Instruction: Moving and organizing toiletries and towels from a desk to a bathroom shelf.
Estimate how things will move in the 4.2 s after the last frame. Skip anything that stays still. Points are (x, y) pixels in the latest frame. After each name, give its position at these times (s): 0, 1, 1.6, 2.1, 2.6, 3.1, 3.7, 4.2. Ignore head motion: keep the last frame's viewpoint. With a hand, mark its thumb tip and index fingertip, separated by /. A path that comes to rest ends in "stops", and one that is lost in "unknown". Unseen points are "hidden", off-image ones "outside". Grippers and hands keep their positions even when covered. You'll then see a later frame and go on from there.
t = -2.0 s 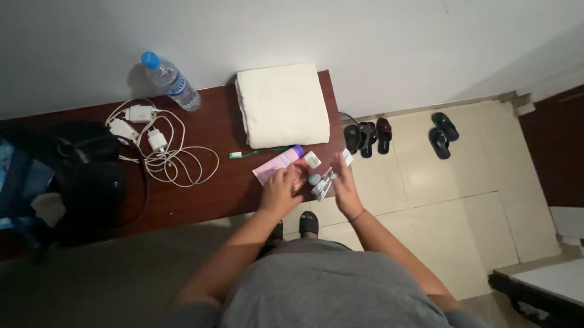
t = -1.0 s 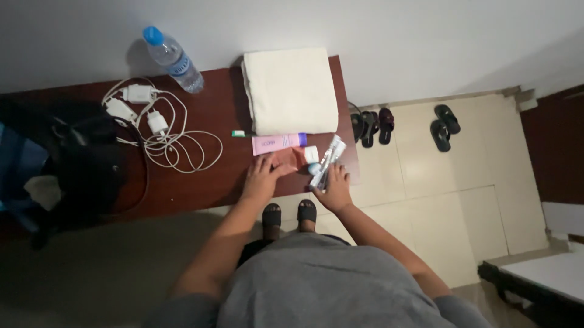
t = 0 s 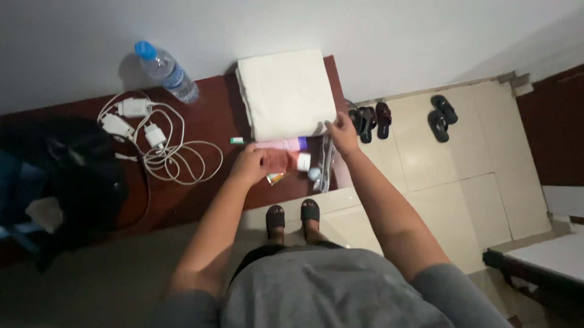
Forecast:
folded white towel: (287, 95) (276, 60) (402, 146) outside outside outside outside outside
green toothbrush: (243, 140) (261, 133) (273, 144) hidden hidden hidden hidden hidden
left hand: (268, 168)/(264, 160) (262, 145)/(256, 132) (346, 118)/(357, 113) (566, 200)/(566, 205) outside outside outside outside
right hand: (326, 123)/(335, 113) (304, 107)/(318, 88) (446, 192)/(464, 166) outside/(573, 279) outside outside outside outside

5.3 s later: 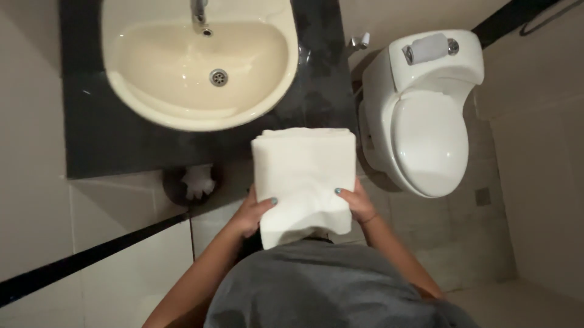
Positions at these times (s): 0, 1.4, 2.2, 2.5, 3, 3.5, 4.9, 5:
folded white towel: (304, 185) (386, 96) (310, 71) (292, 85) (230, 108) (106, 127) stops
left hand: (275, 201)/(269, 178) (360, 112)/(348, 98) (287, 107)/(265, 78) (263, 102)/(246, 90) (195, 117)/(182, 102) (58, 141)/(60, 123) (329, 88)/(323, 61) (354, 90)/(352, 65)
right hand: (338, 189)/(336, 165) (427, 109)/(419, 84) (351, 90)/(340, 52) (332, 98)/(327, 74) (274, 137)/(272, 109) (149, 154)/(148, 121) (387, 102)/(394, 80) (412, 105)/(417, 83)

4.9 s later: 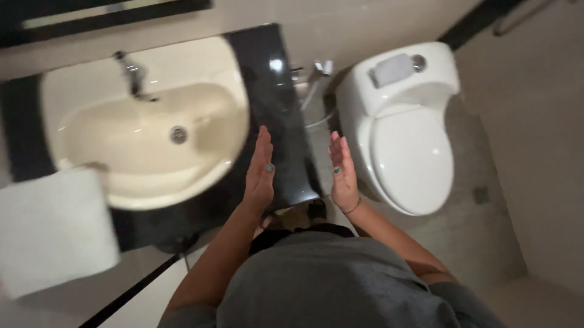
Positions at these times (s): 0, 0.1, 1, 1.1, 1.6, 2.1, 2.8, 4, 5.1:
left hand: (270, 163)/(262, 134) (297, 161)/(293, 133) outside/(152, 309) outside outside outside outside outside outside
right hand: (336, 166)/(343, 137) (362, 165)/(368, 136) (241, 246)/(215, 210) (208, 283)/(180, 249) outside outside outside outside outside

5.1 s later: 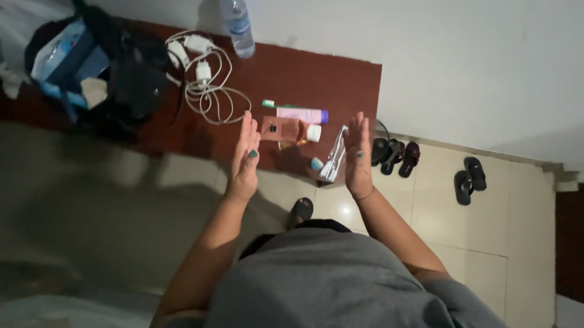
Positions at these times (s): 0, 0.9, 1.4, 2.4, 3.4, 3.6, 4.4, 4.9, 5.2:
packaged toothbrush kits: (335, 154) (335, 154) (335, 154) (346, 142) (447, 243) (489, 300) outside outside outside
peach tube with white cap: (288, 130) (284, 129) (285, 117) (266, 116) (276, 126) (276, 126) hidden hidden hidden
left hand: (252, 152)/(246, 116) (264, 102)/(263, 67) (264, 114)/(267, 116) (262, 124)/(257, 103) (406, 234)/(417, 237) (445, 287)/(456, 287) outside outside outside
right hand: (362, 151)/(366, 118) (305, 152)/(310, 120) (293, 134)/(309, 128) (342, 149)/(347, 150) (438, 251)/(440, 250) (472, 305)/(473, 305) outside outside outside

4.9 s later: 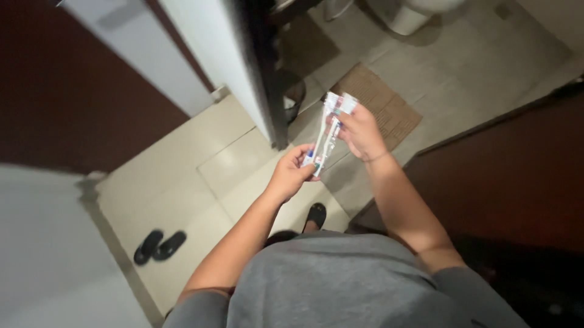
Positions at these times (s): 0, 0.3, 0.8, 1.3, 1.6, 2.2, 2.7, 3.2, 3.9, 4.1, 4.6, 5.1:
packaged toothbrush kits: (328, 134) (349, 82) (379, 22) outside outside outside outside outside outside outside outside hidden
dark brown bathroom door: (502, 182) (502, 182) (502, 182) (502, 182) (502, 182) (502, 182) (502, 182) (502, 182) (502, 182) (502, 182) (502, 182) (570, 232)
left hand: (315, 165)/(317, 148) (331, 116)/(336, 99) (353, 33)/(352, 26) outside outside outside outside outside outside outside outside outside
right hand: (338, 112)/(334, 105) (363, 60)/(361, 47) (408, 17)/(408, 13) outside outside outside outside outside outside outside outside outside

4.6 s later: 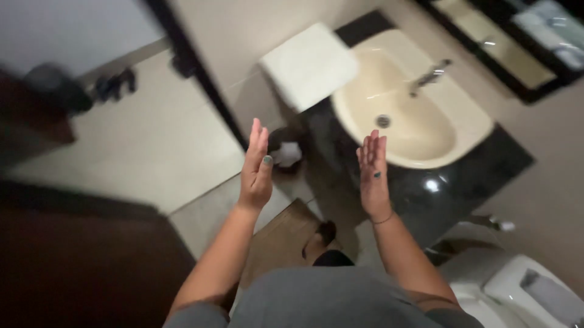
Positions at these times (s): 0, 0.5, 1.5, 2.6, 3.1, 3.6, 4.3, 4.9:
loose white towel: hidden hidden (94, 194) outside outside hidden outside (190, 283)
dark brown bathroom door: (78, 264) outside (192, 277) hidden hidden hidden hidden hidden
left hand: (269, 157)/(265, 130) outside outside unknown
right hand: (376, 168)/(383, 135) (251, 257)/(238, 208) (162, 222)/(160, 202) outside outside outside outside outside

